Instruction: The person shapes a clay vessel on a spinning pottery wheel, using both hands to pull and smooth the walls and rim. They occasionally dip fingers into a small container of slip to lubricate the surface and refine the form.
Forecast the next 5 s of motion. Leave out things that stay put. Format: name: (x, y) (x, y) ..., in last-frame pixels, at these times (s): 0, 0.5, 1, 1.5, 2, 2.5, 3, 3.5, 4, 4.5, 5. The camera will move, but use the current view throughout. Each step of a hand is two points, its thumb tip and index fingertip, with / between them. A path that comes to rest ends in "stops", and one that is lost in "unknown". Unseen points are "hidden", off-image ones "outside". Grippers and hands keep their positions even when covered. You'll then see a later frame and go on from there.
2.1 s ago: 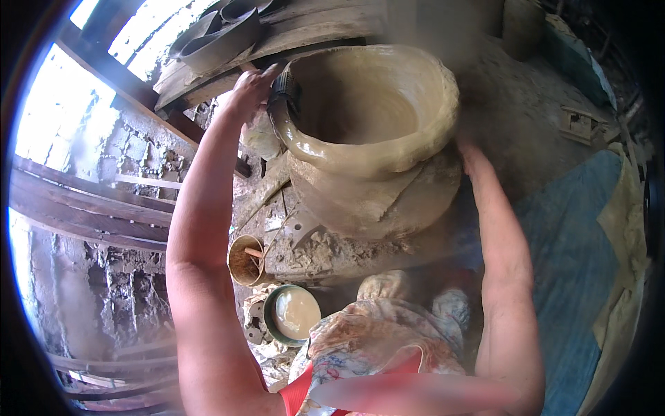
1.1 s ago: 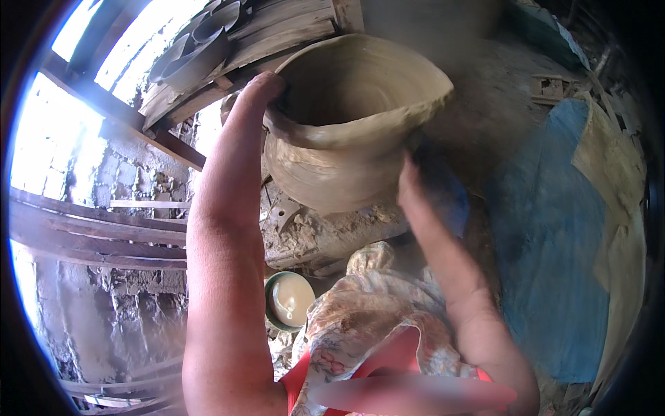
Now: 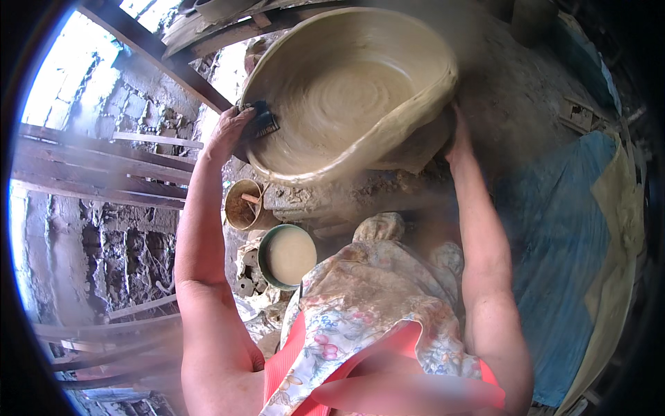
wet clay vessel: (348, 94) (348, 60) (365, 56) (413, 64) (365, 108) (347, 94) (348, 59) (375, 57) (417, 74) (368, 109) (347, 91)
dark smoothing cloth: (260, 122) (246, 78) (301, 33) (310, 58) (284, 86) (260, 101) (247, 80) (306, 34) (311, 56) (282, 90) (259, 126)
clay-covered pottery wheel: (410, 151) (379, 140) (373, 141) (370, 139) (390, 144) (409, 149) (376, 139) (372, 142) (363, 140) (385, 145) (406, 149)
left hand: (253, 108)/(255, 110) (255, 62)/(254, 70) (314, 28)/(306, 29) (328, 41)/(318, 43) (288, 79)/(282, 71) (262, 96)/(263, 89) (259, 67)/(259, 71) (317, 33)/(312, 31) (327, 48)/(317, 45) (289, 82)/(282, 74) (260, 117)/(264, 112)
right hand: (453, 101)/(438, 99) (381, 177)/(382, 169) (457, 88)/(437, 91) (397, 160)/(400, 157) (468, 151)/(442, 127) (461, 104)/(442, 97) (383, 172)/(384, 168) (463, 101)/(445, 100) (397, 170)/(399, 164) (468, 139)/(450, 122) (448, 127)/(435, 124)

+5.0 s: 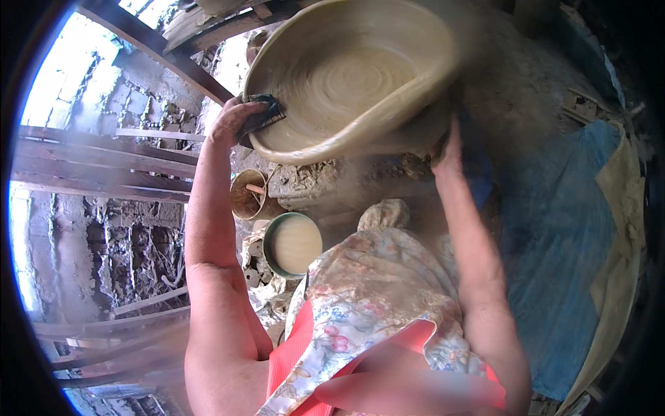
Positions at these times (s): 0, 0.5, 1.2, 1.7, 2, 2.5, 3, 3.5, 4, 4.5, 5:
wet clay vessel: (351, 78) (349, 49) (385, 44) (416, 74) (386, 99) (354, 89) (350, 70) (350, 47) (367, 45) (403, 44) (397, 93)
dark smoothing cloth: (264, 113) (246, 75) (318, 19) (314, 37) (296, 58) (272, 76) (260, 107) (254, 60) (293, 30) (314, 35) (303, 55)
clay-covered pottery wheel: (410, 135) (381, 129) (378, 129) (354, 134) (365, 135) (382, 135) (398, 136) (378, 128) (376, 130) (379, 124) hidden
left hand: (265, 104)/(269, 100) (257, 61)/(259, 67) (329, 21)/(324, 20) (328, 36)/(323, 30) (307, 50)/(300, 46) (278, 62)/(271, 58) (255, 95)/(258, 102) (263, 47)/(261, 51) (302, 19)/(296, 21) (330, 26)/(318, 23) (316, 44)/(298, 38)
right hand: (452, 113)/(439, 111) (446, 130)/(432, 129) (465, 127)/(444, 126) (374, 163)/(373, 154) (450, 149)/(429, 135) (467, 91)/(446, 87) (446, 121)/(438, 123) (374, 167)/(376, 161) (461, 83)/(445, 88) (396, 145)/(399, 143) (444, 149)/(430, 145)

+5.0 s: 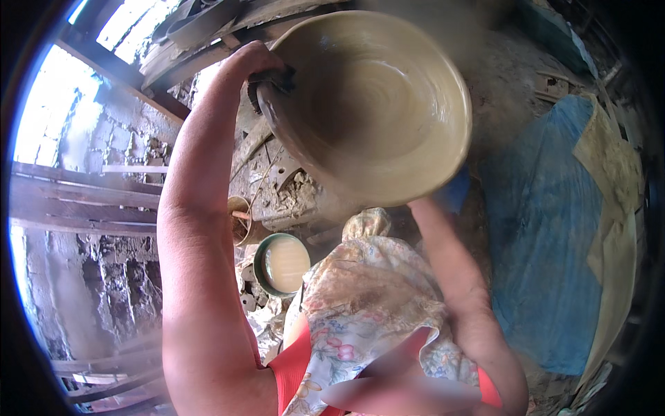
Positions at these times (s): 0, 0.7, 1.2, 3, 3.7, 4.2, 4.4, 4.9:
wet clay vessel: (364, 106) (332, 116) (323, 107) (379, 86) (323, 121) (315, 98) (315, 91) (313, 80)
dark smoothing cloth: (272, 81) (251, 126) (248, 142) (275, 72) (252, 116) (240, 139) (239, 141) (232, 136)
clay-covered pottery wheel: hidden hidden (400, 141) (321, 153) (346, 151) (366, 149) (364, 146) (362, 144)
left hand: (283, 70)/(266, 65) (255, 113)/(248, 106) (245, 129)/(243, 129) (277, 60)/(275, 61) (258, 105)/(257, 94) (240, 128)/(239, 129) (237, 132)/(240, 134) (231, 130)/(232, 128)
right hand: (415, 153)/(402, 151) (420, 114)/(405, 114) (421, 106)/(405, 105) (380, 163)/(366, 162) (428, 113)/(410, 109) (414, 126)/(403, 130) (408, 122)/(405, 123) (401, 130)/(402, 130)

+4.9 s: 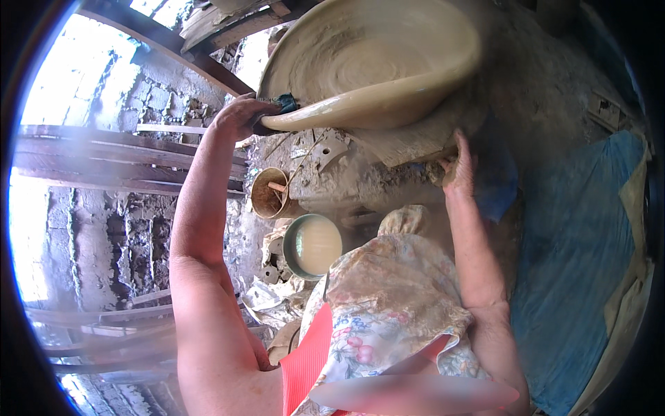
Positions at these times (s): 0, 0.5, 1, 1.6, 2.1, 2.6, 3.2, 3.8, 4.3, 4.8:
wet clay vessel: (371, 60) (372, 72) (377, 97) (376, 90) (371, 53) (378, 44) (372, 61) hidden hidden (371, 60)
dark smoothing cloth: (276, 109) (280, 95) (308, 56) (291, 84) (266, 90) (286, 53) (276, 80) (313, 45) (302, 59) (279, 86)
clay-covered pottery wheel: (416, 137) (424, 146) (465, 152) (455, 151) (407, 134) (395, 127) (418, 141) hidden hidden (415, 139)
left hand: (275, 103)/(277, 101) (278, 93)/(269, 74) (309, 48)/(306, 21) (290, 82)/(290, 70) (281, 70)/(281, 78) (294, 33)/(296, 40) (273, 75)/(274, 72) (310, 39)/(307, 16) (302, 56)/(306, 35) (275, 82)/(279, 76)
right hand: (459, 131)/(459, 130) (478, 122)/(473, 118) (486, 101)/(472, 98) (486, 109)/(470, 104) (454, 142)/(449, 140) (436, 142)/(445, 139) (487, 100)/(475, 98) unknown

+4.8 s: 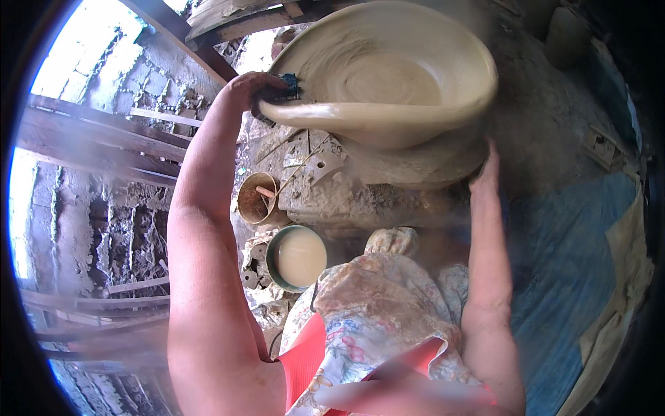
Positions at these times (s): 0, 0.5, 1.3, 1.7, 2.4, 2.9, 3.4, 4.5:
wet clay vessel: (380, 75) (391, 61) (384, 76) (384, 96) (383, 103) (380, 80) (393, 66) (384, 77)
dark smoothing cloth: (283, 89) (294, 60) (281, 71) (300, 58) (290, 84) (281, 93) (293, 61) (283, 72)
clay-covered pottery wheel: (414, 161) (399, 148) (418, 165) (441, 184) (446, 186) (422, 164) (399, 153) (422, 165)
left hand: (280, 85)/(284, 79) (307, 43)/(305, 48) (284, 68)/(283, 70) (302, 55)/(303, 46) (290, 75)/(288, 79) (280, 84)/(283, 94) (298, 46)/(302, 47) (277, 69)/(277, 72)
right hand: (485, 133)/(473, 128) (434, 166)/(447, 162) (491, 133)/(476, 127) (494, 110)/(480, 107) (492, 98)/(480, 95) (491, 132)/(476, 125) (439, 170)/(450, 168) (494, 136)/(479, 129)

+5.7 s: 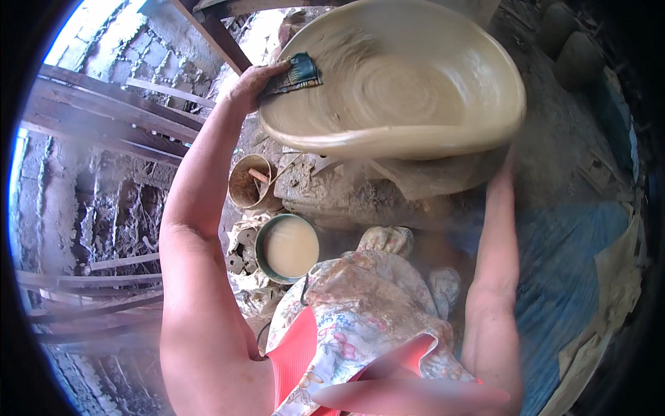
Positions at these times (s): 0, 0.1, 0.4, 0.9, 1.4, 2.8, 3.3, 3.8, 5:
wet clay vessel: (394, 79) (393, 80) (401, 70) (432, 63) (461, 80) (391, 103) (396, 92) (395, 95) (402, 126)
dark smoothing cloth: (296, 75) (295, 75) (292, 64) (363, 21) (359, 40) (291, 118) (279, 77) (345, 98) (424, 157)
clay-covered pottery wheel: (436, 173) (437, 174) (420, 162) (413, 150) (406, 153) (432, 170) (428, 167) (435, 168) (435, 204)
left hand: (289, 61)/(291, 70) (287, 63)/(290, 74) (289, 51)/(292, 59) (374, 20)/(362, 11) (387, 32)/(372, 28) (281, 111)/(289, 120) (269, 75)/(281, 58) (321, 82)/(328, 83) (428, 155)/(438, 145)

